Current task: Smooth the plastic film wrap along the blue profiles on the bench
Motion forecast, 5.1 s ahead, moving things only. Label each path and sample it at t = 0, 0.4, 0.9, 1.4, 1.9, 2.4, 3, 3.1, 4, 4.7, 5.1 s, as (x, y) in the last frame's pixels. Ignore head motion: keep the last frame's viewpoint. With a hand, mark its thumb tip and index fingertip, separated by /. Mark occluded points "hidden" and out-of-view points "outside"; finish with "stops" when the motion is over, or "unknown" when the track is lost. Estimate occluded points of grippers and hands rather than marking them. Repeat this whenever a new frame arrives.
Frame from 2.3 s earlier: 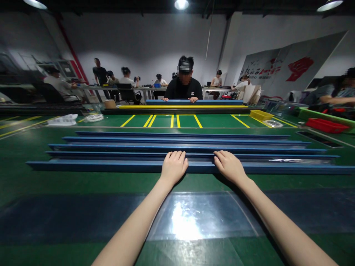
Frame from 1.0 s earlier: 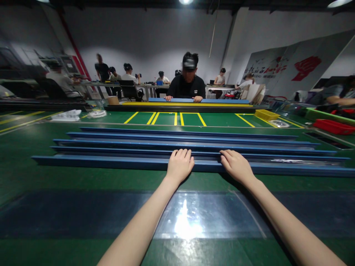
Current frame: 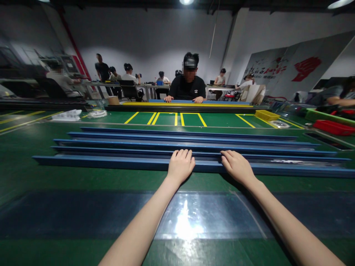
long blue channel profile: (199, 162) (199, 162) (202, 162) (201, 158) (199, 152) (197, 149) (195, 146) (195, 146) (189, 146) stops
left hand: (193, 158)/(193, 152) (193, 157)/(191, 150) (184, 154)/(180, 146) (181, 151)/(179, 145) (179, 146)/(176, 146) (176, 144)/(175, 143) (173, 142)/(173, 140) (174, 143)/(175, 138) (188, 132)/(184, 128) (190, 127)/(185, 128) (190, 129)/(185, 126)
right hand: (223, 157)/(219, 153) (222, 157)/(219, 153) (220, 157)/(217, 148) (216, 154)/(215, 147) (214, 150)/(215, 147) (210, 145)/(212, 144) (205, 142)/(207, 142) (205, 141)/(208, 142) (197, 135)/(200, 128) (195, 128)/(200, 131) (195, 129)/(200, 129)

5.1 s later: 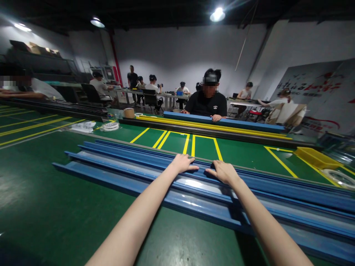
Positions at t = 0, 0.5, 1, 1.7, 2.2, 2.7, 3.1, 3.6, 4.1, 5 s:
long blue channel profile: (202, 167) (212, 172) (207, 214) (183, 217) (182, 216) (171, 208) (172, 209) (168, 204) (154, 201) (129, 197)
left hand: (199, 168)/(194, 160) (208, 177)/(202, 157) (199, 243)/(191, 198) (172, 247)/(171, 210) (167, 225)/(171, 211) (165, 226)/(170, 213) (160, 222)/(165, 210) (162, 224)/(166, 210) (165, 232)/(172, 218) (162, 228)/(167, 213)
right hand: (206, 168)/(214, 167) (221, 178)/(233, 170) (215, 242)/(228, 215) (185, 250)/(203, 229) (184, 245)/(204, 224) (163, 240)/(185, 220) (194, 236)/(197, 216) (282, 255)/(271, 242) (256, 249)/(248, 238) (197, 237)/(197, 233)

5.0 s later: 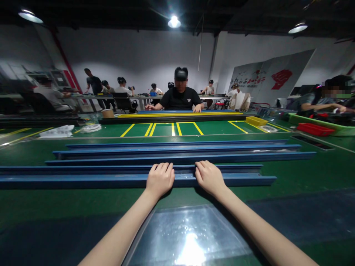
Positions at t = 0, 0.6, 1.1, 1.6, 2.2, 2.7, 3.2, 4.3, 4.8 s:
long blue channel profile: (136, 177) (129, 177) (119, 176) (115, 177) (114, 177) (121, 176) (123, 177) (129, 178) (127, 178)
right hand: (197, 169)/(196, 171) (236, 168)/(234, 165) (215, 168)/(215, 170) (201, 170)/(203, 173) (205, 173)/(202, 167) (225, 215)/(219, 205) (220, 228)/(215, 205) (213, 220)/(217, 209) (213, 206)/(215, 209)

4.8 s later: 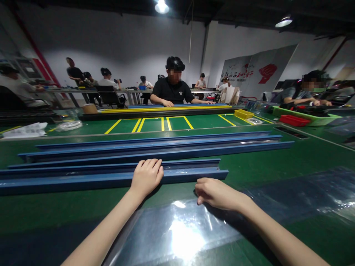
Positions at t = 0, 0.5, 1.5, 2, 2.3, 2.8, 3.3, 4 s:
long blue channel profile: (108, 178) (104, 178) (97, 177) (98, 177) (98, 176) (99, 176) (101, 177) (105, 176)
clear plastic film sleeve: (180, 228) (178, 209) (168, 178) (168, 173) (168, 172) (169, 172) (169, 172) (172, 171)
left hand: (161, 166)/(162, 161) (173, 180)/(168, 181) (123, 165)/(117, 167) (127, 161)/(115, 160) (125, 160)/(115, 159) (138, 169)/(134, 161) (140, 167)/(137, 164) (166, 166)/(166, 162)
right hand: (200, 199)/(202, 201) (201, 182)/(202, 184) (212, 159)/(207, 157) (212, 160)/(207, 160) (212, 161)/(207, 160) (213, 160)/(208, 160) (211, 159)/(207, 157) (200, 168)/(199, 161)

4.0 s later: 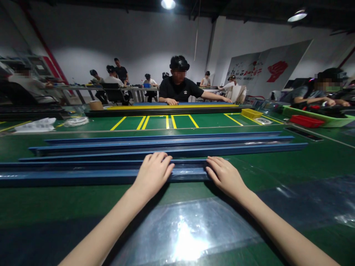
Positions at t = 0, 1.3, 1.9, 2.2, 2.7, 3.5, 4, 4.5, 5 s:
long blue channel profile: (111, 173) (120, 173) (118, 172) (118, 172) (116, 173) (114, 173) (115, 173) stops
left hand: (172, 165)/(172, 160) (185, 185)/(192, 172) (188, 187)/(193, 171) (186, 185)/(191, 173) (187, 185)/(192, 171) (188, 188)/(194, 172) (184, 183)/(188, 171) (182, 181)/(183, 171) (183, 182)/(186, 173)
right hand: (207, 168)/(206, 161) (202, 175)/(202, 164) (208, 169)/(207, 161) (210, 167)/(206, 161) (208, 169)/(205, 161) (208, 169)/(206, 161) (210, 168)/(209, 162) stops

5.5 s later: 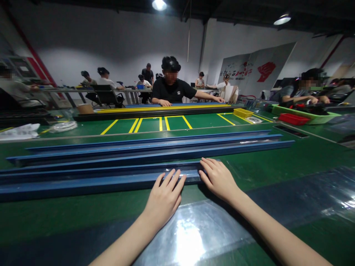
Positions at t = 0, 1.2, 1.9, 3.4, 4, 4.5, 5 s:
long blue channel profile: (105, 180) (106, 181) (104, 180) (103, 180) (103, 181) (105, 181) (113, 180)
left hand: (181, 191)/(187, 178) (182, 194)/(190, 180) (181, 192)/(186, 177) (182, 193)/(188, 179) (176, 187)/(181, 176) stops
right hand: (201, 171)/(199, 163) (201, 171)/(200, 165) (200, 171)/(199, 165) (199, 172)/(198, 164) (224, 154)/(222, 159) unknown

